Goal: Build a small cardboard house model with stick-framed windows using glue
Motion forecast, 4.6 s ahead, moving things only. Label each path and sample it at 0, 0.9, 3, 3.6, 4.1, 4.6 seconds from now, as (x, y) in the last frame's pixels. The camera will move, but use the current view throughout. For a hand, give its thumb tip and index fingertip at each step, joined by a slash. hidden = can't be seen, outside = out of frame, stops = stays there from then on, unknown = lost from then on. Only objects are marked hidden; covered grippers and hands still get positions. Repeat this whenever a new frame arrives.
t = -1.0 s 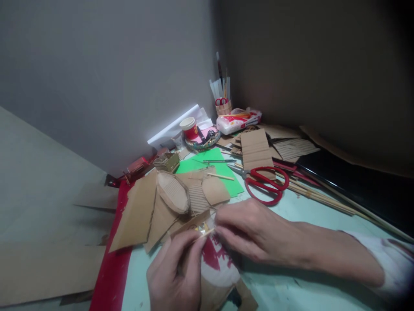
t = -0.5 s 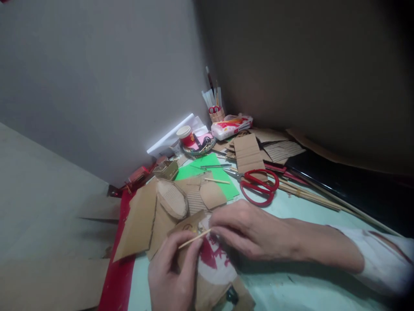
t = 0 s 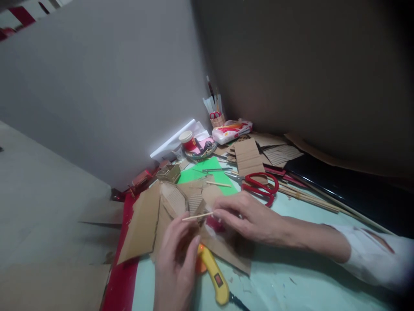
short thin wooden stick: (197, 216) hidden hidden hidden (211, 204) hidden
left hand: (192, 236)/(195, 226) (205, 227)/(213, 235) unknown
right hand: (215, 211)/(224, 225) (216, 222)/(221, 231) (218, 257)/(239, 261) (209, 234)/(210, 241) (215, 204)/(212, 216) (208, 236)/(225, 252)

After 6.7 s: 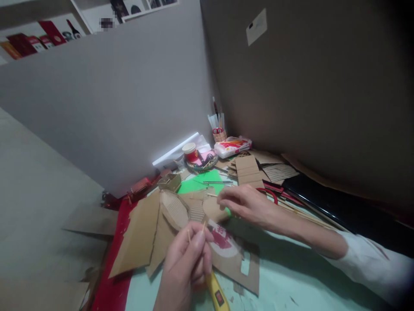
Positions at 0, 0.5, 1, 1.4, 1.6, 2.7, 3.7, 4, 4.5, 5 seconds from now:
short thin wooden stick: (204, 227) (209, 232) (206, 230) (201, 228) (204, 231) (215, 243) (214, 239) (199, 246) (222, 265) (232, 277)
large red-handled scissors: (267, 195) (240, 193) (242, 200) (245, 226) (251, 245) (246, 256) (245, 225) (247, 196) (256, 197) (256, 197)
left hand: (207, 224)/(211, 240) (210, 231)/(212, 255) (212, 232)/(212, 238) (203, 227)/(204, 249) (207, 225)/(211, 241) (218, 238)/(218, 258) (219, 235)/(223, 239) (197, 227)/(203, 238) (238, 252)/(234, 261) (242, 261)/(250, 271)
right hand: (217, 206)/(221, 206) (239, 206)/(241, 200) (244, 209)/(246, 202) (240, 250)/(224, 222) (244, 294)/(233, 253) (227, 263)/(237, 269) (239, 225)/(241, 229) (246, 203)/(246, 200) (229, 253)/(232, 255) (231, 285)/(246, 290)

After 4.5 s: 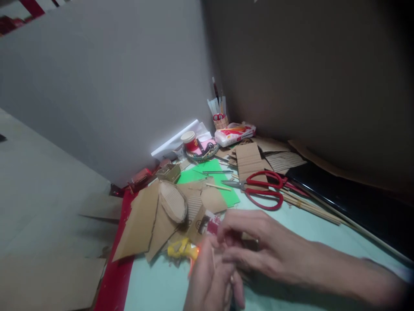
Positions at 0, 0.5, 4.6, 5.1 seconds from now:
short thin wooden stick: (214, 257) (225, 268) (200, 254) (201, 250)
left hand: (231, 247)/(228, 253) (237, 252)/(245, 261) unknown
right hand: (223, 246)/(225, 248) (222, 277)/(237, 283) (212, 241)/(220, 253) (213, 246)/(215, 252)

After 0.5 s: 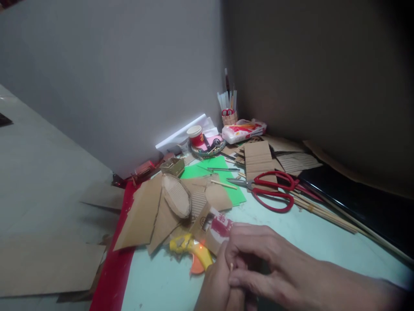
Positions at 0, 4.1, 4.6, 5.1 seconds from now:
cardboard piece with red and white print: (217, 227) hidden hidden (197, 269)
short thin wooden stick: (231, 268) (206, 252) (207, 248) (217, 229)
right hand: (230, 278)/(246, 286) (219, 240)/(227, 252) (219, 244)/(221, 251) (227, 233)/(228, 241)

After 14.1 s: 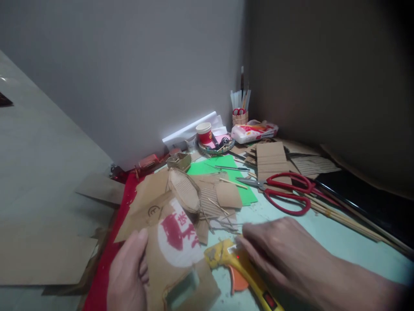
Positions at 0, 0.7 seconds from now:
right hand: (241, 237)/(253, 259) (218, 215)/(220, 204)

